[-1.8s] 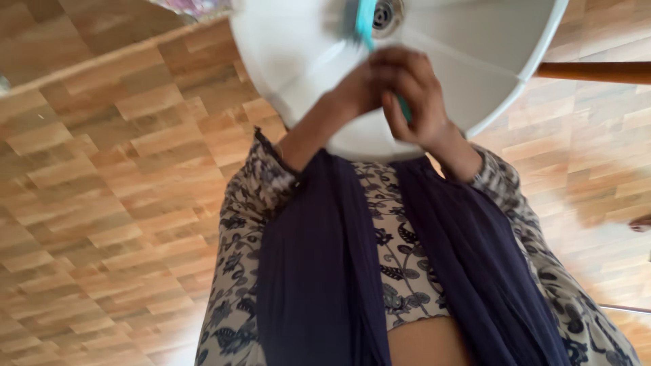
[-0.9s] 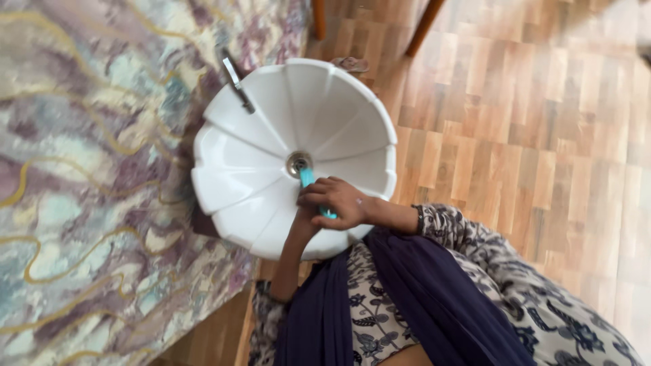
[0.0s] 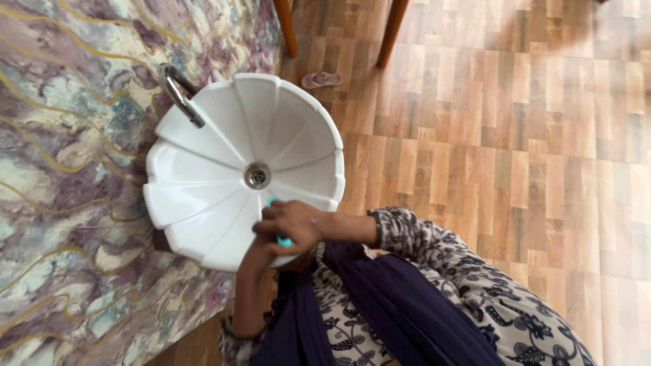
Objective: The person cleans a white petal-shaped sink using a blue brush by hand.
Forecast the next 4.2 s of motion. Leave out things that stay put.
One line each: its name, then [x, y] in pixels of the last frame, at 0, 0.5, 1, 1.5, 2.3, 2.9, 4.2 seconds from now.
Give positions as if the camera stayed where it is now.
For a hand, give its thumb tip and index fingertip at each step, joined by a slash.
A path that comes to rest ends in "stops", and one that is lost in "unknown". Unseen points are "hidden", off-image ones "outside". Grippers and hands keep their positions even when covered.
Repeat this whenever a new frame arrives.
turquoise scrub brush: [278, 222] [253, 236] [243, 200] [229, 207] [235, 202] [240, 191] [236, 186]
left hand: [281, 260]/[276, 243] [261, 252]/[276, 229] [264, 228]/[269, 204] [254, 226]/[260, 217] [250, 224]/[259, 206] [259, 214]/[268, 206] [246, 211]/[253, 198]
right hand: [274, 250]/[261, 231] [232, 246]/[228, 221] [216, 225]/[213, 196] [203, 232]/[202, 207] [217, 230]/[217, 208] [225, 206]/[229, 183] [200, 200]/[204, 178]

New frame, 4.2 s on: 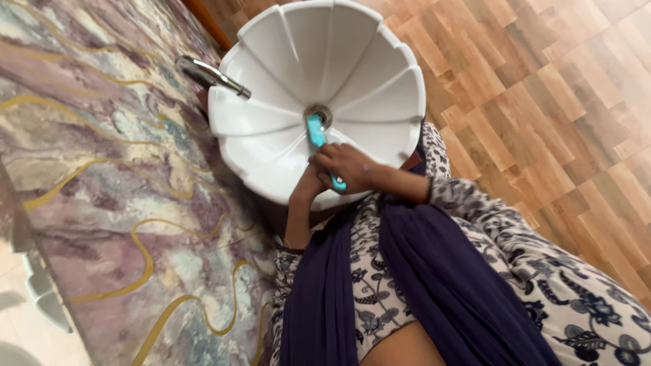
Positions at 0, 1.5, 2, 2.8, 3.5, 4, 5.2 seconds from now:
turquoise scrub brush: [324, 154] [317, 166] [330, 160] [318, 160] [321, 171] [310, 165] [325, 146]
left hand: [336, 174]/[333, 159] [332, 177]/[332, 161] [338, 178]/[336, 150] [287, 173]/[280, 155] [332, 179]/[338, 159] [317, 165]/[318, 152] [311, 154]/[317, 143]
right hand: [319, 181]/[308, 160] [331, 194]/[308, 180] [319, 199]/[326, 199] [308, 229]/[324, 221] [319, 211]/[332, 211] [311, 161]/[320, 170] [309, 185]/[312, 182]

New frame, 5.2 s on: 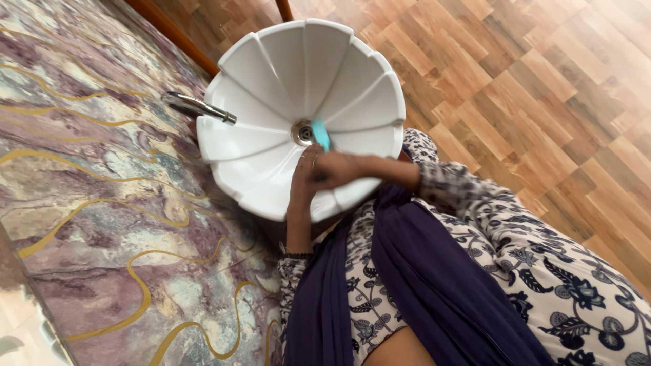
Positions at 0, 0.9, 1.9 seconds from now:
turquoise scrub brush: [324, 153] [315, 169] [327, 158]
left hand: [312, 161]/[318, 150] [322, 173]/[325, 168] [326, 178]/[318, 157]
right hand: [310, 192]/[314, 188] [313, 198]/[308, 184] [339, 184]/[334, 179]

